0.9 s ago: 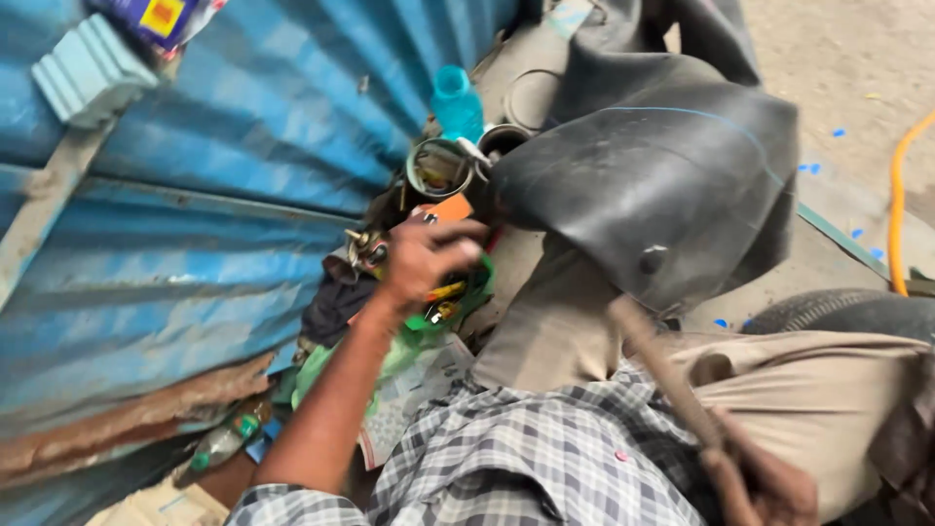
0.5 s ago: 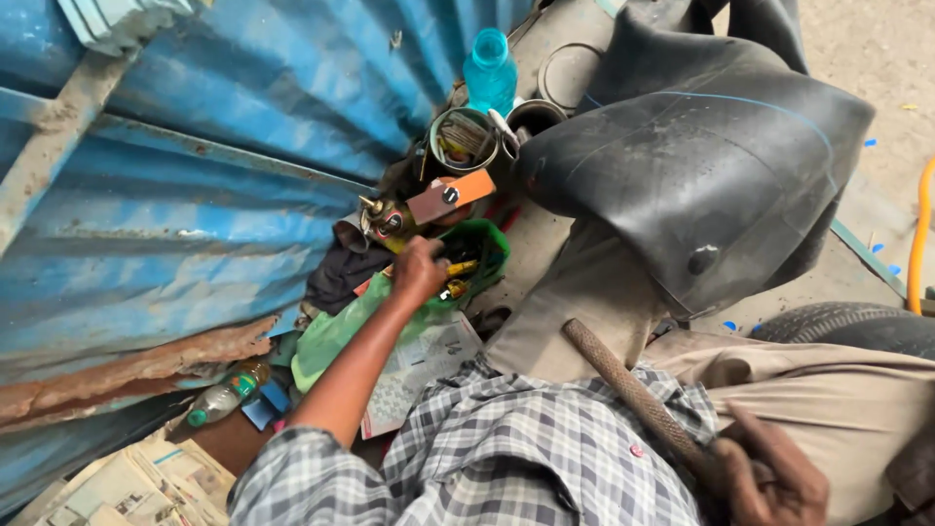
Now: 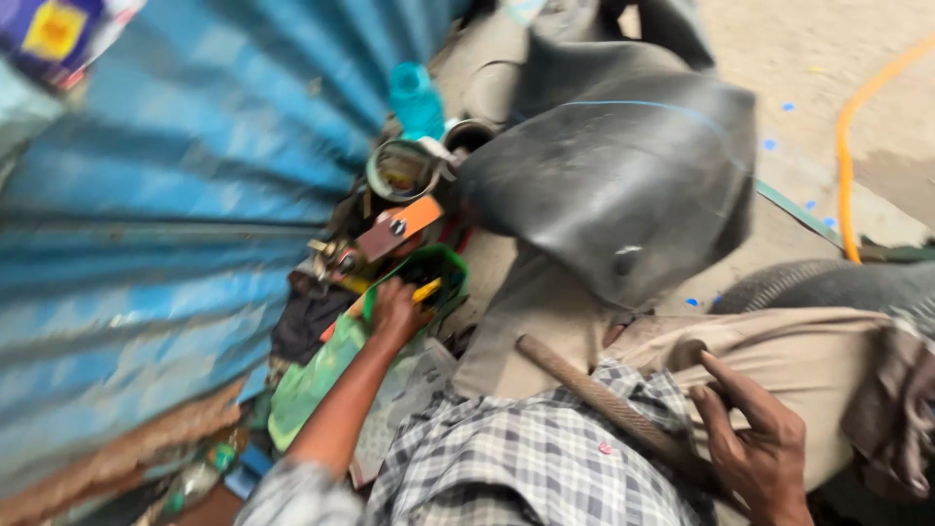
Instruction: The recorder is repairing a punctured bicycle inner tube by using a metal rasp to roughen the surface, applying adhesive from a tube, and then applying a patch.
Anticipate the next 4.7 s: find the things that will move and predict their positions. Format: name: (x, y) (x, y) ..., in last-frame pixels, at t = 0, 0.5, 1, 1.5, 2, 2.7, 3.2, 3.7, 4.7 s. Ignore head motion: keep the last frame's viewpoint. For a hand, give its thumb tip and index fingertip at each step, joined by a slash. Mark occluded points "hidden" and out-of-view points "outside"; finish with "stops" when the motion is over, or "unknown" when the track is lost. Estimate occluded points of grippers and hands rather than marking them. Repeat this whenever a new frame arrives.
metal rasp: (614, 408) (629, 423) (648, 442) stops
yellow adhesive tube: (424, 292) (600, 389) (705, 386) (763, 362) (780, 312) (774, 293) (747, 285) (742, 283) (747, 269)
small white tube cap: hidden hidden (619, 381) (656, 345) (662, 292) (662, 276) (646, 266) (643, 265) (609, 259)
left hand: (413, 305)/(415, 290) (589, 412)/(604, 368) (615, 391)/(622, 360) (660, 358)/(670, 335) (680, 326)/(681, 253) (656, 293)/(672, 265) (666, 299)/(683, 241) (663, 296)/(679, 247) (614, 270)/(608, 243)
right hand: (698, 391)/(710, 355) (644, 437)/(654, 376) (758, 402)/(754, 362) (825, 378)/(802, 336) (860, 327)/(844, 274) (820, 304)/(821, 249) (810, 294)/(799, 245) (806, 292)/(790, 243) (821, 275)/(804, 236)

